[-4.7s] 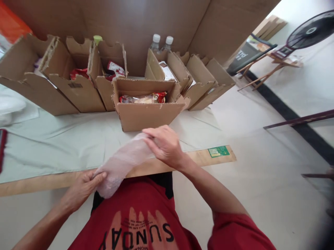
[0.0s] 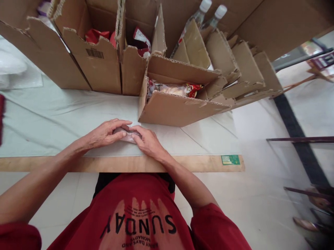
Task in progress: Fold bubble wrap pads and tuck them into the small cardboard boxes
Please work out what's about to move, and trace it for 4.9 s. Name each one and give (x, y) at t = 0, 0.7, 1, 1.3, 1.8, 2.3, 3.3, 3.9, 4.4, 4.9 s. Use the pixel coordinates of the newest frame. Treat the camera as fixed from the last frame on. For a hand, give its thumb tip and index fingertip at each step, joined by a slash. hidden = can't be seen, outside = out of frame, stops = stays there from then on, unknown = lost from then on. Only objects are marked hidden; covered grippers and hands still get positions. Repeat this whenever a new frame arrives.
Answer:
bubble wrap sheet: (128, 135) (129, 135) (130, 141) (147, 163) (161, 161) (251, 90) (199, 108) hidden hidden hidden
cardboard box with clear cracker packet: (178, 95) (178, 95) (178, 95) (178, 95) (178, 95) (181, 100) (173, 102) (206, 82) outside (276, 62)
left hand: (125, 133)/(132, 124) (125, 142)/(125, 133) (132, 147)/(133, 142) (148, 163)/(148, 158) (156, 169)/(163, 165) (161, 121)/(197, 99) (153, 111)/(148, 95) (177, 106)/(168, 78) unknown
right hand: (133, 135)/(127, 130) (134, 140)/(131, 136) (134, 155)/(135, 141) (149, 163)/(146, 148) (177, 163)/(174, 160) (275, 81)/(264, 84) (207, 118)/(203, 107) (284, 116)/(252, 97) unknown

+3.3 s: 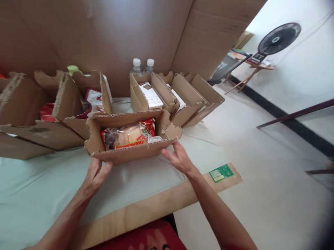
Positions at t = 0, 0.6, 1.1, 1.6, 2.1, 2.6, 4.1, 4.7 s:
bubble wrap sheet: (155, 140) hidden hidden hidden (157, 168) (157, 169) hidden hidden
cardboard box with clear cracker packet: (131, 139) (133, 127) (180, 57) (169, 106) (136, 155) (149, 150) (124, 95) (124, 95)
cardboard box with maroon and white pouch: (88, 106) (88, 106) (88, 106) (88, 106) (88, 106) (88, 106) (86, 108) (111, 168)
left hand: (110, 157)/(107, 140) (83, 180)/(88, 143) unknown
right hand: (161, 149)/(161, 135) (187, 155)/(175, 132) unknown

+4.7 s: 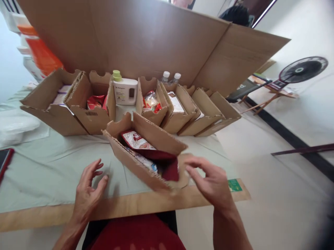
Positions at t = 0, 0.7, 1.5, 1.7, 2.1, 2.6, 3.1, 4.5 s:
cardboard box with maroon and white pouch: (148, 153) (157, 132) (157, 135) stops
bubble wrap sheet: hidden hidden (33, 118) (33, 118) (33, 118) (32, 117) outside (145, 173)
left hand: (106, 174)/(100, 161) (133, 151)/(130, 144) (126, 203)/(129, 183) (111, 214)/(120, 208) (99, 190)/(98, 174) (83, 192)/(96, 179) (47, 184)/(65, 165) (130, 152)/(128, 142)
right hand: (187, 165)/(184, 161) (171, 150)/(173, 146) unknown

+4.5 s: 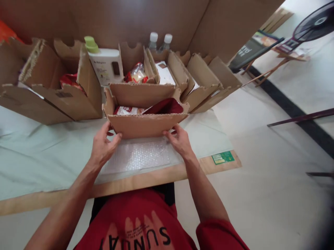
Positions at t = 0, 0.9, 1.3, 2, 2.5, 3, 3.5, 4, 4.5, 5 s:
bubble wrap sheet: (137, 154) (134, 158) (136, 159) (110, 165) (106, 155) (106, 149) (105, 151) (106, 153) (105, 153) (102, 152)
left hand: (119, 135)/(115, 125) (123, 174)/(127, 159) (119, 172)/(123, 159) (85, 142)/(85, 136) (95, 194)/(101, 176) (100, 166)/(97, 154) (99, 171)/(101, 165) (99, 172)/(100, 163) (100, 167)/(100, 157) (89, 163)/(90, 159)
right hand: (165, 132)/(167, 129) (160, 162)/(157, 152) (171, 157)/(167, 152) (130, 184)/(126, 164) (117, 172)/(114, 170) (119, 170)/(112, 165) (114, 164)/(111, 161) (113, 164)/(109, 161) (113, 161)/(108, 158) (111, 154)/(107, 152)

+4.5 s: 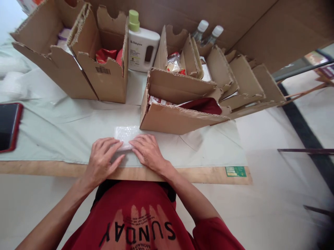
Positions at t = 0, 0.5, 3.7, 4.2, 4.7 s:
cardboard box with maroon and white pouch: (181, 104) (181, 104) (244, 91) hidden outside
left hand: (121, 152)/(123, 142) (112, 145)/(112, 141) (215, 109)/(183, 69) unknown
right hand: (133, 149)/(127, 144) (131, 141)/(127, 138) (294, 135)/(256, 113) unknown

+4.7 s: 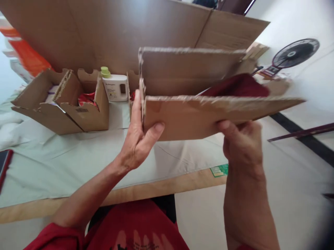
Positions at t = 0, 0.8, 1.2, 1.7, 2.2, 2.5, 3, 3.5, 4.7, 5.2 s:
cardboard box with maroon and white pouch: (201, 97) (101, 142) (103, 135) (113, 123) (119, 99) stops
bubble wrap sheet: hidden hidden hidden (127, 125) (125, 98) (125, 98) (125, 98) (125, 98) hidden hidden
cardboard box with red snack bags: (86, 101) (86, 101) (86, 101) (86, 101) (86, 101) (86, 101) (76, 123) (126, 157) (129, 122) (129, 122)
bubble wrap sheet: (34, 130) (34, 130) (34, 130) (34, 130) (34, 130) (34, 130) (34, 130) (34, 130) (19, 118) (52, 166)
left hand: (164, 121)/(148, 91) (111, 180)/(80, 163) (123, 185)/(100, 165) (137, 171)/(120, 152) (130, 142)/(129, 134) (116, 169)/(122, 162) (69, 176)/(69, 169) (99, 179)/(93, 167) (88, 174)/(93, 163) (49, 183)/(69, 163)
right hand: (218, 120)/(210, 107) (119, 125)/(131, 104) (123, 122)/(124, 105) (143, 123)/(137, 123) (141, 124)/(138, 125) (105, 122)/(101, 112) (100, 144)/(97, 146) (160, 165)/(160, 148) (26, 135)/(30, 140) (64, 161)/(53, 162)

